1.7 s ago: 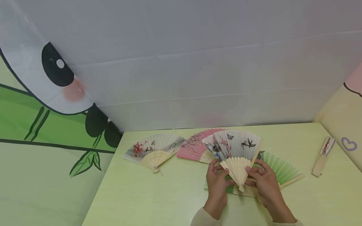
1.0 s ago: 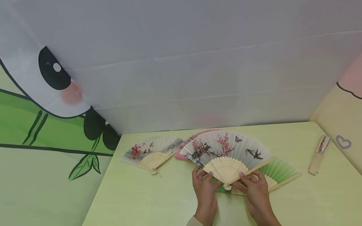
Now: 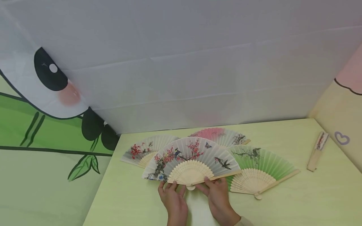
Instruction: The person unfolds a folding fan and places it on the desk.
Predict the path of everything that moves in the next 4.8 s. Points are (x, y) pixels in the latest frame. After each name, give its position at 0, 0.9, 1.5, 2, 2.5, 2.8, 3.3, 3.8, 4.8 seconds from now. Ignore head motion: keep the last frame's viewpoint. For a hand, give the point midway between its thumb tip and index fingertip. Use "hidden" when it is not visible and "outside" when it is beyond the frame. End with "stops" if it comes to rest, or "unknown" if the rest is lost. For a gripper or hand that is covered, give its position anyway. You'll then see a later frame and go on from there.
folding fan with birds and blossoms: (191, 159) (177, 174) (179, 176) stops
left hand: (164, 179) (152, 193) (152, 196) (162, 184) (214, 166) (231, 162) (241, 159) (252, 157) (264, 159)
right hand: (203, 172) (189, 184) (187, 189) (219, 175) (282, 158) (294, 158) (306, 157) (310, 153) (309, 156)

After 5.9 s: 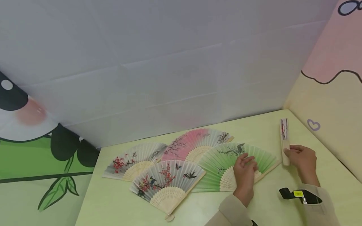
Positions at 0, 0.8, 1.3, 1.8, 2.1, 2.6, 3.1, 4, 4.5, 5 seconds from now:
white-grey folding fan with red blossoms: (284, 142) (253, 150) (244, 159) (242, 161) (241, 161) (241, 162) (240, 159) (246, 153) (255, 150) (265, 149)
left hand: (247, 157) (241, 153) (239, 160) (237, 163) (236, 164) (234, 166) (227, 163) (221, 163) (228, 161) (236, 162)
right hand: (282, 148) (250, 157) (243, 165) (240, 163) (240, 164) (240, 167) (243, 164) (258, 161) (269, 160) (282, 162)

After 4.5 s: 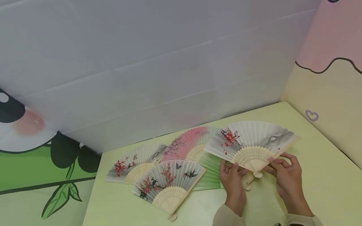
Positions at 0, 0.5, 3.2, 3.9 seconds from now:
white-grey folding fan with red blossoms: (253, 146) (263, 143) hidden (302, 161)
left hand: (228, 158) (235, 158) (266, 184) (235, 168)
right hand: (268, 155) (281, 156) unknown

